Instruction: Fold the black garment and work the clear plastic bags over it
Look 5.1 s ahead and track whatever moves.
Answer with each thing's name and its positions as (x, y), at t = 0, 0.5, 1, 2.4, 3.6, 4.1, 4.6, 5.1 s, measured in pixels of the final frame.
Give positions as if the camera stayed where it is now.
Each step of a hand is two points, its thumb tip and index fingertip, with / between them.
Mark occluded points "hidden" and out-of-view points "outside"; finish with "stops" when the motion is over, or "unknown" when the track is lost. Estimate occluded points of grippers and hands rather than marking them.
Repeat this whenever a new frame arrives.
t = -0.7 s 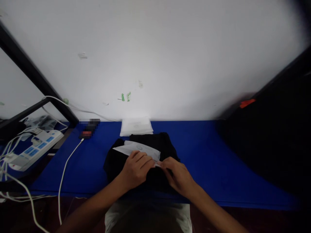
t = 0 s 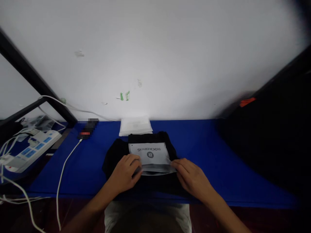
black garment: (146, 178) (146, 178) (146, 178) (146, 163) stops
clear plastic bag with printed logo: (151, 158) (150, 151) (150, 151) hidden hidden hidden hidden hidden
left hand: (141, 168)/(141, 168) (142, 159)/(142, 160) (134, 165)/(150, 151) (134, 161)/(145, 146) (122, 151)/(128, 145) (130, 155)/(132, 156) (127, 139)/(125, 134) (117, 138)/(117, 140)
right hand: (180, 171)/(169, 167) (150, 169)/(141, 156) (151, 164)/(145, 160) (169, 165)/(154, 159) (178, 164)/(166, 155) (171, 147)/(169, 147) (165, 131)/(167, 127) (155, 157)/(158, 153)

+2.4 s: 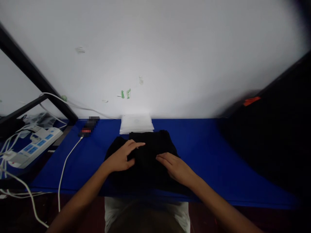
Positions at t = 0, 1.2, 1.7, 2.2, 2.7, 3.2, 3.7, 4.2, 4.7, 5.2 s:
left hand: (134, 159)/(145, 144) (122, 149)/(128, 144) (130, 154)/(132, 154) (128, 137)/(125, 132) (118, 136)/(117, 138) (132, 154)/(130, 149) (127, 180)/(129, 177) (138, 178)/(126, 150) (135, 153)/(130, 143) (143, 159)/(140, 140)
right hand: (169, 164)/(155, 158) (179, 163)/(167, 154) (172, 146)/(169, 146) (166, 130)/(167, 126) (155, 156)/(159, 152) (159, 156)/(164, 156) (174, 189)/(178, 195) (151, 169)/(158, 151) (156, 159)/(163, 146) (156, 151)/(161, 139)

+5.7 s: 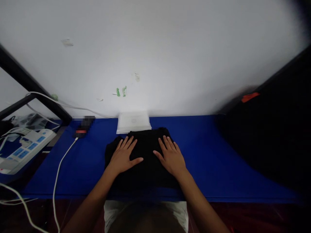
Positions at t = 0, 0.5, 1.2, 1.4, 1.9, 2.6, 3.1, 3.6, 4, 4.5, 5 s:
right hand: (154, 150)/(159, 138) (154, 151)/(159, 139) (153, 152)/(158, 140) (154, 164)/(156, 146) (176, 182)/(170, 178) (173, 143)/(168, 142) (168, 159)/(165, 155) (168, 159)/(163, 154) (167, 162)/(163, 154) (163, 167)/(159, 156) (164, 167)/(160, 155)

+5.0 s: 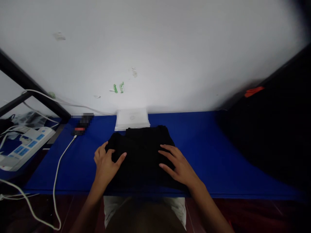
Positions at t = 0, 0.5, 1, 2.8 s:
black garment: (143, 156) (144, 157) (144, 158) (143, 171)
left hand: (123, 153)/(116, 153) (146, 162)/(144, 148) (151, 162)/(150, 155) (133, 161)/(141, 157)
right hand: (161, 164)/(158, 152) (163, 162)/(161, 151) (160, 163)/(152, 151) unknown

